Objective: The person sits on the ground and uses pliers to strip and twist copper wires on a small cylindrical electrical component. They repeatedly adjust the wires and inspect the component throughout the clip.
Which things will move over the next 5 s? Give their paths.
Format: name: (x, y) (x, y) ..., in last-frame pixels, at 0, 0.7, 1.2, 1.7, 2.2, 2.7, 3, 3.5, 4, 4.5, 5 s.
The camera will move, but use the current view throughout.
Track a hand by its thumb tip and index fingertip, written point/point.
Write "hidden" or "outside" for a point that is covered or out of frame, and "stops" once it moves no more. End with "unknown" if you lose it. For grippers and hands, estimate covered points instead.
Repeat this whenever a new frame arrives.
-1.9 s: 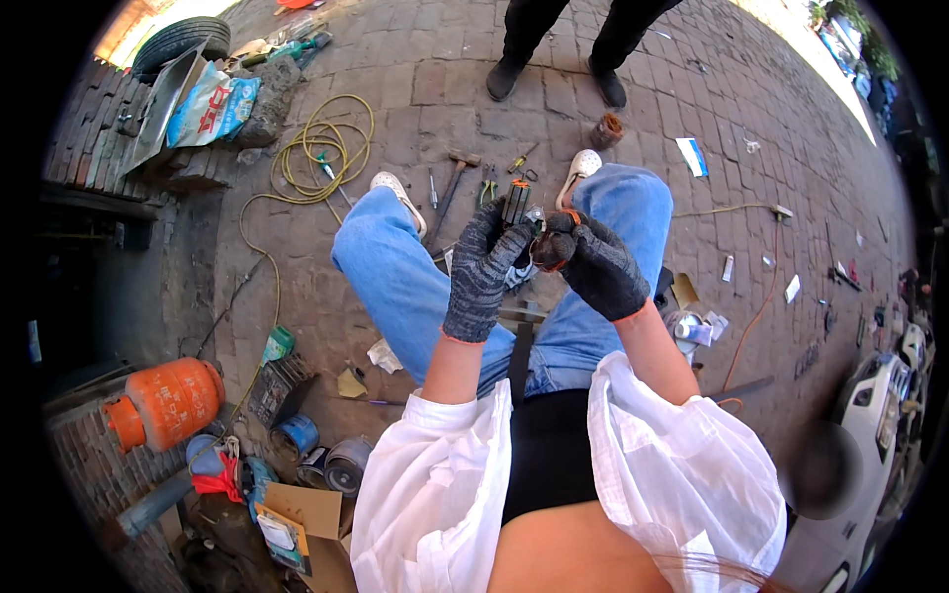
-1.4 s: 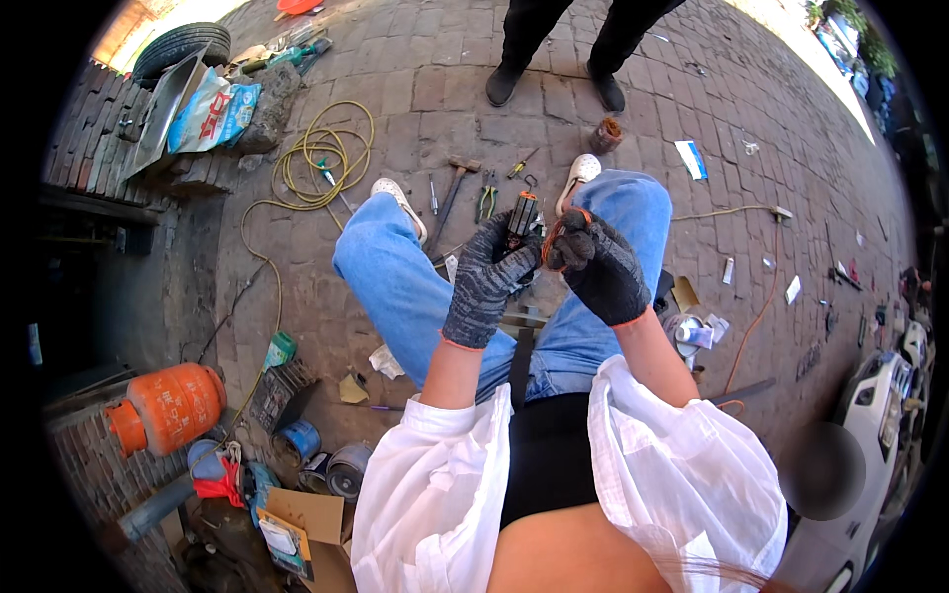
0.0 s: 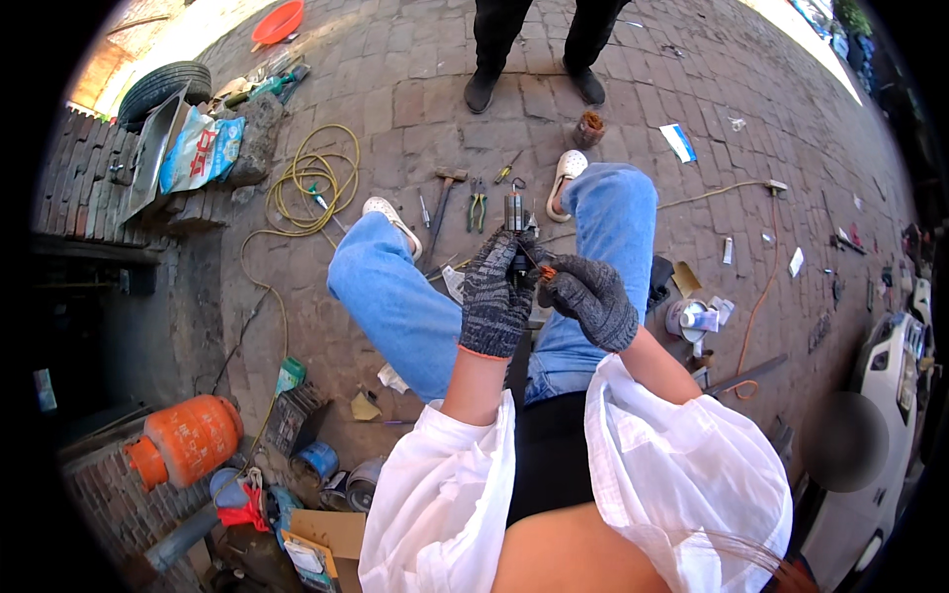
small cylindrical motor armature: (515, 216) (478, 238) (501, 251) (464, 181) (478, 217) (448, 196) (483, 186) (485, 227) (400, 218) (287, 177) (436, 188)
coiled bundle of copper wire: (547, 273) (629, 185) (697, 144) (549, 275) (689, 185) (766, 179) (688, 225) (774, 100) (728, 115) (629, 230) (647, 86)
left hand: (509, 241)/(520, 232) (486, 258)/(491, 238) (498, 265)/(494, 248) (461, 193)/(467, 192) (471, 229)/(465, 218) (451, 208)/(465, 208) (486, 189)/(497, 195) (481, 241)/(479, 236) (396, 238)/(410, 222) (297, 197)/(309, 179) (433, 211)/(440, 201)
right hand: (557, 283)/(543, 272) (672, 167)/(657, 184) (690, 149)/(686, 151) (559, 279)/(542, 271) (742, 202)/(724, 222) (798, 173)/(787, 180) (741, 270)/(700, 228) (818, 110)/(811, 103) (716, 126)/(717, 108) (620, 245)/(632, 237) (607, 120)/(629, 90)

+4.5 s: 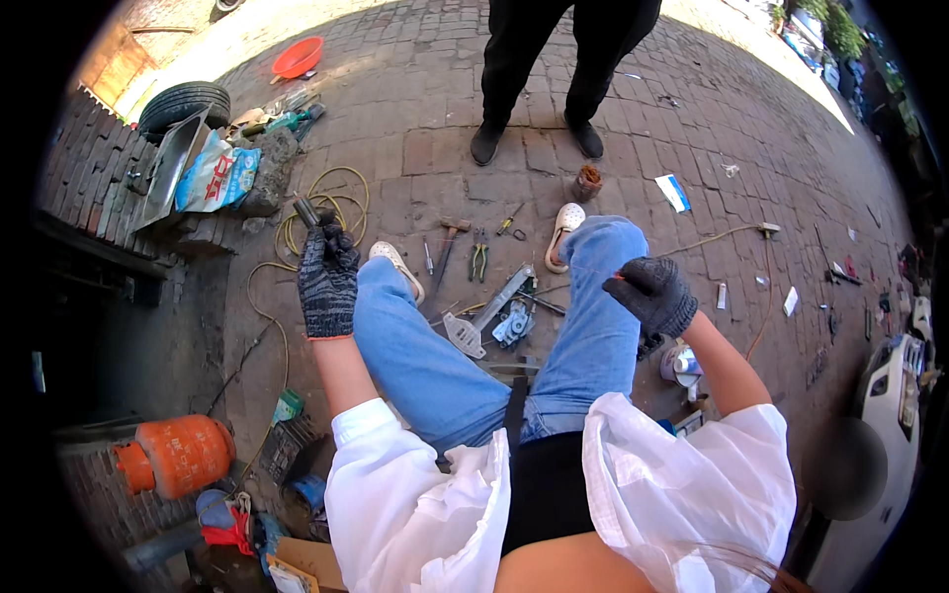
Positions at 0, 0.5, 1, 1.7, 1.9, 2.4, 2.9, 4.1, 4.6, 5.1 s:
small cylindrical motor armature: (307, 213) (443, 236) (444, 248) (466, 264) (423, 260) (466, 277) (495, 270) (459, 266) (509, 291) (479, 272)
coiled bundle of copper wire: (618, 277) (635, 143) (567, 188) (498, 358) (508, 375) (523, 309) (548, 253) (510, 327) (571, 207) (576, 234)
left hand: (315, 233)/(327, 217) (440, 257)/(446, 248) (450, 268)/(451, 262) (456, 281)/(473, 280) (421, 282)/(437, 277) (465, 303)/(455, 283) (484, 292)/(497, 286) (454, 293)/(458, 275) (498, 315)/(496, 294) (480, 295)/(486, 290)
right hand: (609, 291)/(622, 283) (599, 176)/(619, 147) (599, 209)/(556, 166) (504, 386)/(506, 368) (521, 404)/(504, 380) (530, 328)/(529, 307) (623, 227)/(572, 225) (514, 355)/(513, 335) (639, 199)/(570, 179) (645, 211)/(574, 200)

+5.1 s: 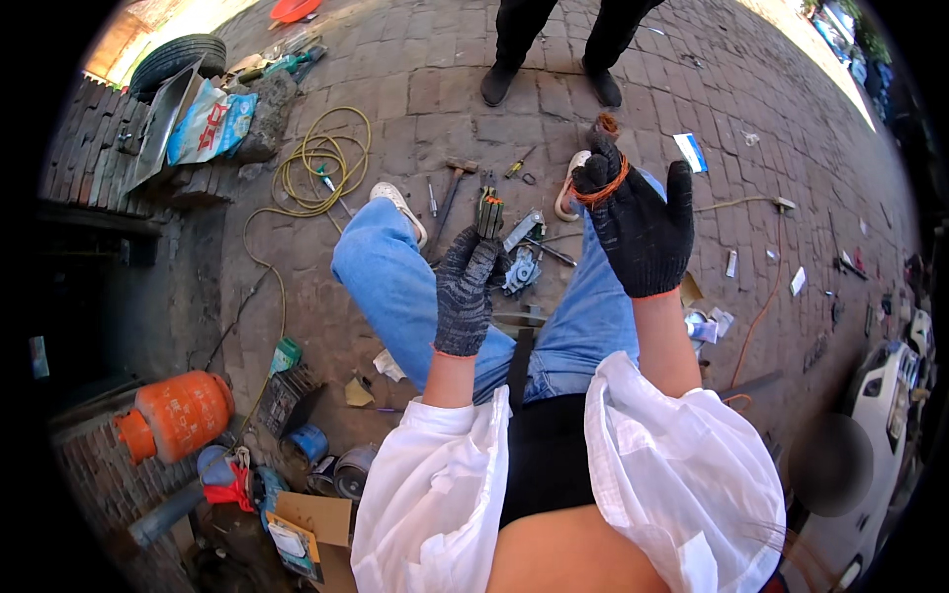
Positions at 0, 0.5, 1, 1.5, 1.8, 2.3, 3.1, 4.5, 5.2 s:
small cylindrical motor armature: (489, 218) (505, 238) (515, 228) (408, 226) (471, 238) (509, 260) (499, 265) (477, 226) (481, 215)
coiled bundle of copper wire: (602, 184) (535, 210) (556, 256) (659, 214) (583, 244) (554, 275) (558, 264) (516, 205) (530, 236)
left hand: (489, 243)/(496, 238) (489, 257)/(502, 247) (505, 249)/(501, 233) (412, 245)/(426, 232) (491, 255)/(496, 244) (536, 281)/(538, 253) (537, 281)/(535, 255) (504, 225)/(498, 210) (515, 225)/(515, 221)
right hand: (681, 168)/(603, 147) (518, 249)/(527, 227) (579, 235)/(563, 255) (689, 199)/(681, 223) (607, 233)/(600, 256) (555, 296)/(533, 269) (561, 281)/(547, 268) (545, 170)/(519, 190) (536, 203)/(509, 195)

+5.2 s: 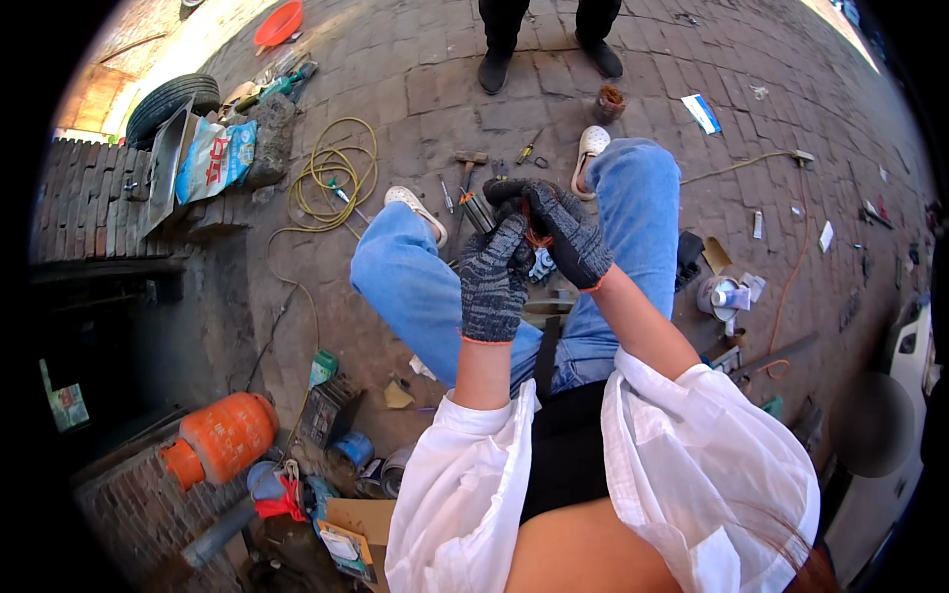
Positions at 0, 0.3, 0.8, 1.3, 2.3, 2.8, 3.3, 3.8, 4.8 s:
small cylindrical motor armature: (480, 216) (496, 218) (498, 223) (523, 236) (535, 225) (552, 235) (536, 225) (524, 227) (493, 220)
coiled bundle of copper wire: (534, 230) (548, 211) (558, 182) (575, 189) (570, 212) (586, 224) (565, 207) (557, 236) (519, 193)
left hand: (517, 221)/(517, 216) (535, 227)/(535, 221) (535, 234)/(532, 224) (554, 248)/(549, 237) (556, 238)/(551, 234) (570, 250)/(566, 239) (556, 242)/(558, 241) (543, 244)/(548, 250) (525, 228)/(530, 232)
right hand: (534, 196)/(507, 191) (566, 173)/(529, 178) (579, 159)/(538, 194) (596, 176)/(569, 208) (586, 163)/(564, 170) (603, 172)/(592, 158) (581, 150)/(562, 170) (555, 173)/(544, 163) (556, 236)/(560, 223)

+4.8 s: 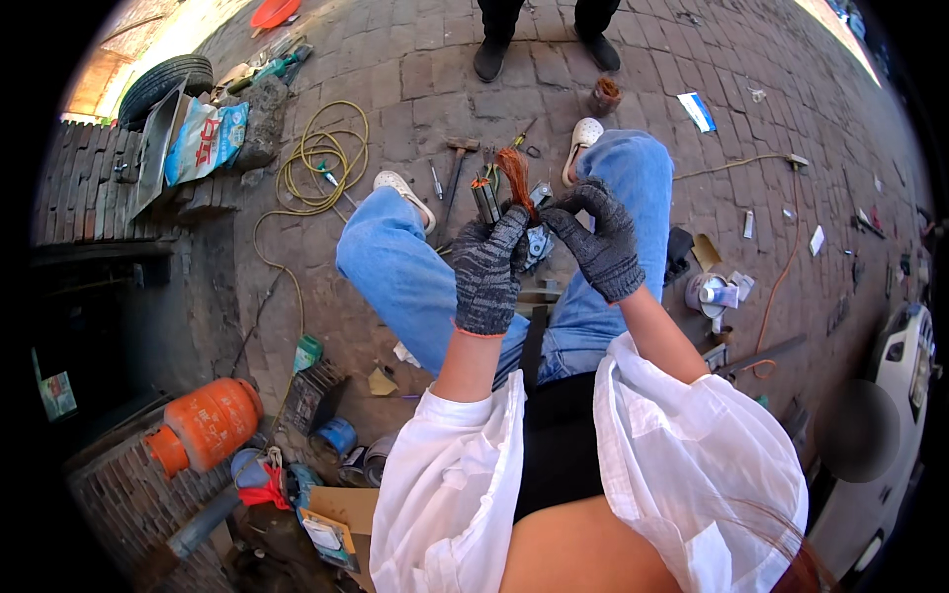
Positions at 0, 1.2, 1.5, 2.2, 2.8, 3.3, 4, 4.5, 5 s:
small cylindrical motor armature: (486, 203) (513, 213) (504, 221) (465, 226) (455, 202) (489, 228) (549, 262) (548, 276) (550, 282)
coiled bundle of copper wire: (515, 178) (546, 188) (526, 186) (488, 190) (475, 176) (524, 202) (611, 245) (607, 268) (602, 265)
left hand: (519, 213)/(524, 218) (537, 232)/(537, 228) (497, 232)/(492, 208) (472, 234)/(462, 229) (475, 209)/(470, 214) (513, 240)/(519, 236) (538, 294)/(525, 249) (549, 307)/(525, 259) (542, 301)/(521, 262)
right hand: (550, 223)/(554, 210) (547, 217)/(532, 196) (565, 257)/(567, 235) (449, 486)/(434, 477) (413, 455)/(392, 441) (533, 202)/(527, 171) (554, 291)/(567, 223) (549, 313)/(551, 244) (553, 310)/(550, 247)

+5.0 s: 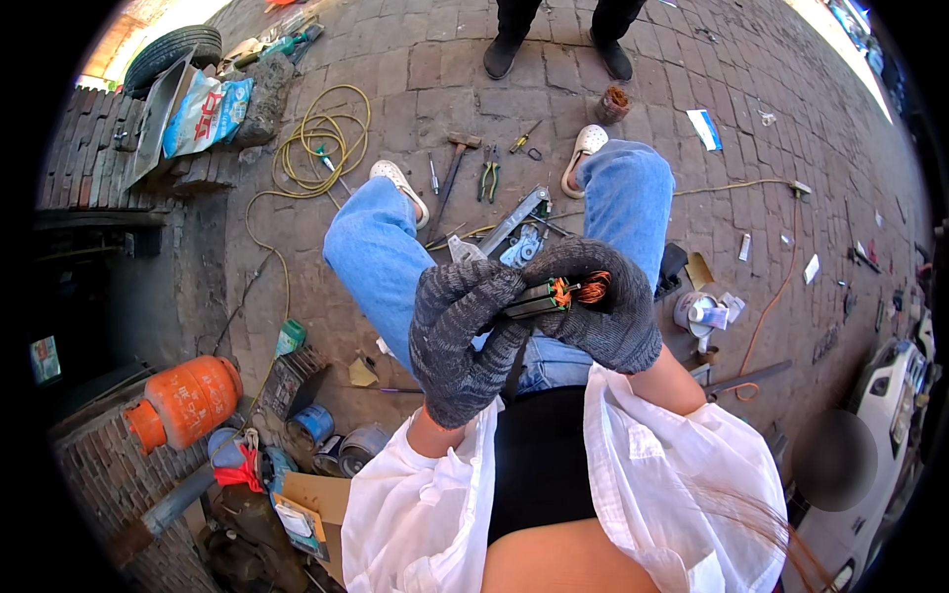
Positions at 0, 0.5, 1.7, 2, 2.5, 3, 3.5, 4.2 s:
small cylindrical motor armature: (537, 299) (563, 295) (553, 249) (560, 242) (567, 252) (567, 250) (584, 255) (590, 262)
coiled bundle of copper wire: (593, 288) (616, 265) (631, 231) (649, 276) (616, 310) (626, 324) (618, 344) (628, 350)
left hand: (528, 318)/(509, 277) (543, 326)/(521, 283) (564, 333)/(520, 244) (571, 326)/(524, 239) (565, 326)/(534, 252) (569, 337)/(529, 248) (575, 351)/(542, 256) (581, 356)/(550, 259)
right hand: (538, 329)/(540, 263) (568, 313)/(548, 255) (577, 243)/(587, 189) (577, 270)/(616, 203) (565, 287)/(585, 232) (558, 305)/(585, 240) (580, 323)/(581, 263) (576, 310)/(592, 277)

